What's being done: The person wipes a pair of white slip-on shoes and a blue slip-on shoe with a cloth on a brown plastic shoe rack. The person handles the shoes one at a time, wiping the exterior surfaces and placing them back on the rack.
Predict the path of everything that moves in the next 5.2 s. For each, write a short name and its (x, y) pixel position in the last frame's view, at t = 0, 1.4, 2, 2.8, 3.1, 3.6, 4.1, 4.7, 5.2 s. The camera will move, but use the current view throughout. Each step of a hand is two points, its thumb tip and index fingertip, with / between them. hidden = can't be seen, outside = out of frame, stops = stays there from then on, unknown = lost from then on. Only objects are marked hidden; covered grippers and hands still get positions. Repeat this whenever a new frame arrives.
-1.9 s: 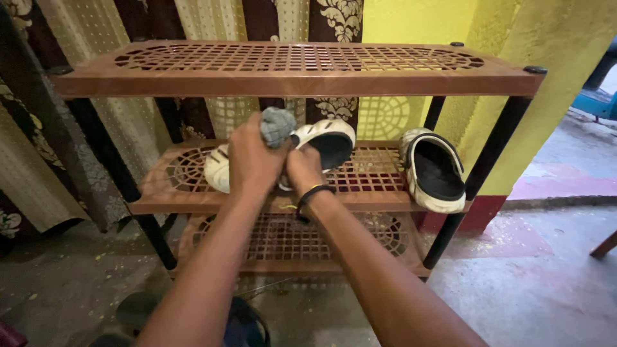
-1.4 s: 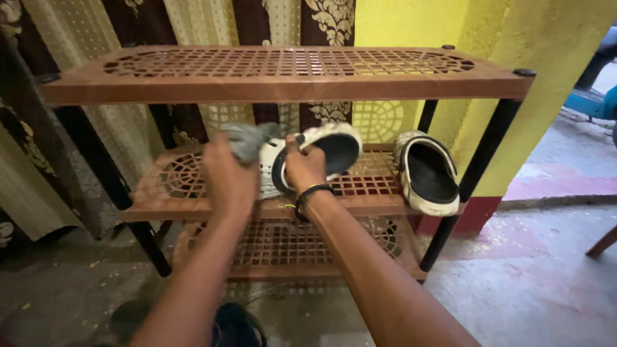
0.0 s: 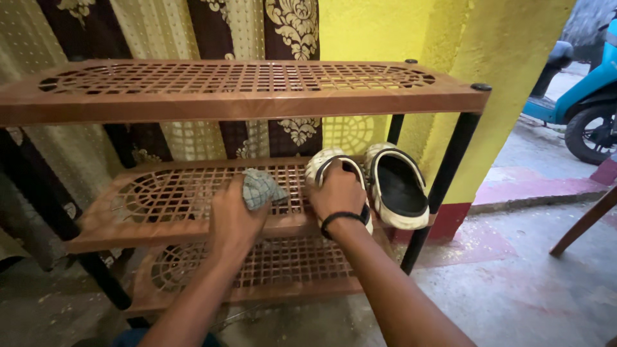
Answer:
grey checked cloth: (260, 189) (232, 205) (185, 218) (171, 219) (170, 219) (179, 218) (163, 220) (107, 180) (233, 187)
blue flip-flop with grey sole: hidden hidden hidden outside outside outside (182, 335) (226, 241) (257, 230)
left hand: (266, 203)/(245, 175) (238, 218)/(216, 195) (194, 225)/(174, 205) (174, 233)/(153, 209) (168, 232)/(150, 208) (180, 231)/(156, 209) (155, 240)/(139, 213) (131, 186)/(93, 180) (244, 198)/(226, 180)
right hand: (309, 181)/(333, 173) (320, 176)/(334, 173) (324, 173)/(337, 171) (174, 262)/(182, 253) (147, 338)/(164, 328) (114, 341)/(137, 330) (142, 308)/(167, 301) (241, 188)/(241, 206) (264, 202)/(266, 198)

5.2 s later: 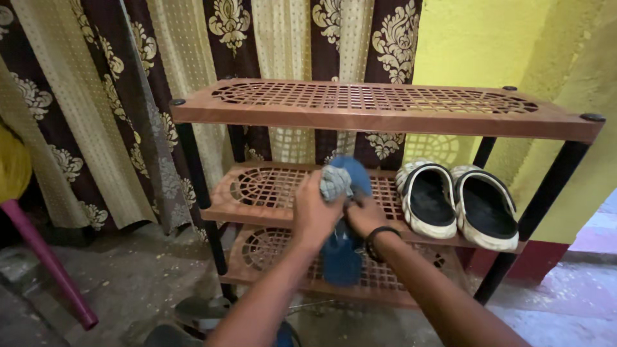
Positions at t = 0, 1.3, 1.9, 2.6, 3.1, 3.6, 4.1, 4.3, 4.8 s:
grey checked cloth: (335, 182) (320, 196) (288, 178) (362, 189) (284, 170) (313, 174) (286, 166) (348, 181) (286, 177)
blue flip-flop with grey sole: (343, 224) (337, 212) (351, 202) (330, 190) (333, 196) (337, 199) (332, 196) (327, 190) (332, 198)
left hand: (343, 192)/(330, 176) (323, 204)/(310, 189) (298, 177)/(276, 173) (363, 207)/(360, 171) (296, 175)/(279, 166) (317, 193)/(306, 165) (298, 172)/(283, 163) (350, 192)/(337, 172) (293, 184)/(283, 172)
right hand: (349, 203)/(349, 201) (328, 254)/(351, 224) (362, 201)/(369, 206) (360, 214)/(367, 201) (354, 217)/(359, 198) (355, 218)/(362, 201) (354, 219)/(362, 206) (357, 222)/(364, 208) (354, 220)/(355, 201)

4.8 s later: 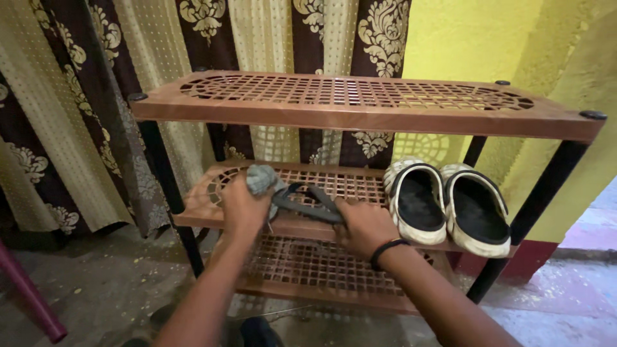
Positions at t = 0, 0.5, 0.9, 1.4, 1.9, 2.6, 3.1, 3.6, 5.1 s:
grey checked cloth: (262, 180) (315, 189) (302, 181) (311, 187) (273, 175) (313, 182) (299, 174) (336, 201) (284, 198)
blue flip-flop with grey sole: (310, 205) (330, 208) (321, 207) (328, 207) (313, 200) (327, 205) (324, 209) (299, 198) (316, 203)
left hand: (271, 188)/(259, 175) (327, 198)/(318, 183) (305, 199)/(293, 174) (322, 198)/(309, 182) (280, 187)/(266, 169) (310, 207)/(299, 170) (303, 189)/(287, 160) (328, 214)/(326, 178) (290, 198)/(280, 203)
right hand: (337, 228)/(338, 206) (335, 226)/(338, 205) (336, 225)/(342, 207) (337, 222)/(344, 208) (338, 224)/(344, 205) (337, 222)/(348, 209) (335, 230)/(346, 203) (342, 230)/(349, 214) (332, 236)/(327, 181)

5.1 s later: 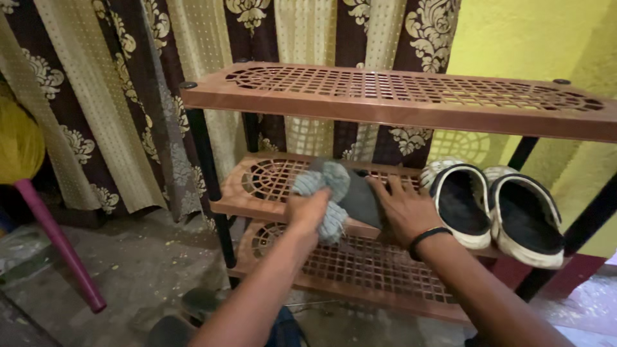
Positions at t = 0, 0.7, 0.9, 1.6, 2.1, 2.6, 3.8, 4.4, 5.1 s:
grey checked cloth: (323, 191) (334, 181) (369, 194) (335, 176) (381, 204) (338, 180) (347, 184) (377, 188) (375, 191)
blue flip-flop with grey sole: (357, 198) (363, 211) (363, 210) (363, 210) (366, 209) (369, 212) (366, 218) (375, 220) (374, 223)
left hand: (330, 191)/(318, 196) (343, 192)/(321, 170) (370, 214)/(358, 186) (336, 193)/(319, 185) (370, 227)/(371, 192) (339, 196)/(317, 171) (343, 204)/(340, 179) (361, 201)/(365, 180) (363, 216)/(361, 181)
right hand: (372, 232)/(369, 175) (370, 255)/(380, 192) (366, 250)/(384, 196) (367, 252)/(384, 195) (369, 247)/(393, 200) (375, 253)/(387, 197) (372, 257)/(383, 197) (376, 252)/(386, 204) (376, 259)/(384, 201)

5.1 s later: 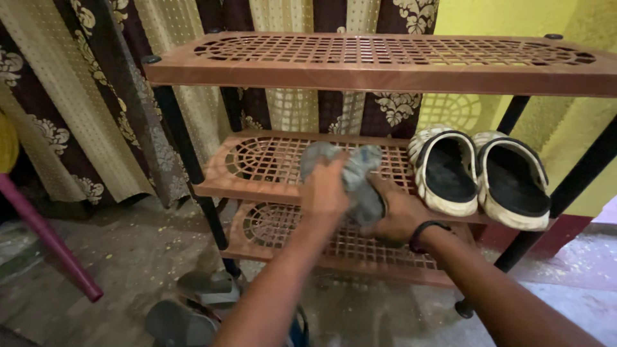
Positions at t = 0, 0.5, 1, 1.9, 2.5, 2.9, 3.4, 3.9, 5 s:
grey checked cloth: (360, 165) (325, 161) (342, 158) (367, 151) (327, 138) (352, 153) (361, 154) (332, 146) (317, 153)
blue flip-flop with grey sole: (361, 198) (357, 190) (360, 192) (375, 188) (356, 187) (367, 195) (373, 196) (358, 186) (349, 179)
left hand: (348, 191)/(345, 155) (334, 180)/(321, 163) (343, 179)/(327, 148) (369, 167)/(358, 144) (338, 148)/(324, 133) (356, 168)/(347, 147) (365, 167)/(351, 149) (339, 158)/(325, 140) (324, 156)/(303, 140)
right hand: (364, 234)/(370, 174) (362, 226)/(370, 172) (362, 224)/(372, 170) (371, 192)/(380, 174) (352, 186)/(348, 195) (358, 177)/(351, 194) (365, 175)/(360, 195) (357, 185)/(354, 198) (347, 190)/(357, 199)

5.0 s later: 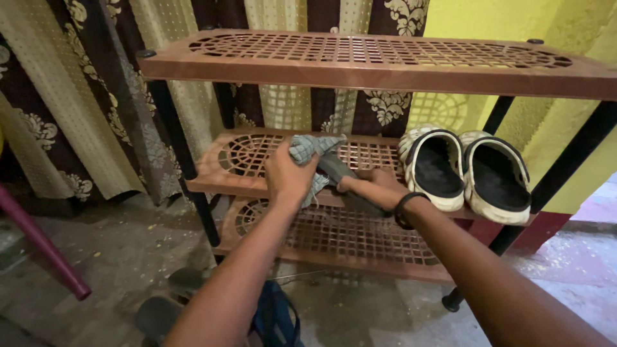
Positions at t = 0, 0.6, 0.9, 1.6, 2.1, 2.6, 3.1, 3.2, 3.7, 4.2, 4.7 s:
grey checked cloth: (310, 150) (325, 149) (334, 146) (316, 136) (320, 130) (353, 146) (337, 144) (360, 157) (347, 156) (375, 167) (303, 142)
blue flip-flop with grey sole: (341, 176) (343, 173) (345, 175) (342, 173) (345, 169) (348, 167) (350, 175) (331, 164) (350, 177) (327, 165) (335, 180)
left hand: (317, 154)/(296, 137) (330, 158)/(312, 138) (339, 156)/(326, 137) (323, 149)/(309, 133) (320, 144)/(312, 119) (352, 161)/(344, 129) (339, 152)/(329, 135) (349, 173)/(353, 145) (340, 173)/(339, 143) (369, 178)/(369, 154) (314, 148)/(301, 137)
right hand: (340, 187)/(350, 196) (355, 186)/(365, 168) (352, 185)/(361, 169) (352, 186)/(359, 181) (357, 186)/(364, 184) (362, 184)/(367, 181) (361, 188)/(367, 180) (358, 192)/(369, 183) (358, 196)/(371, 184) (357, 196)/(372, 185) (361, 196)/(366, 190)

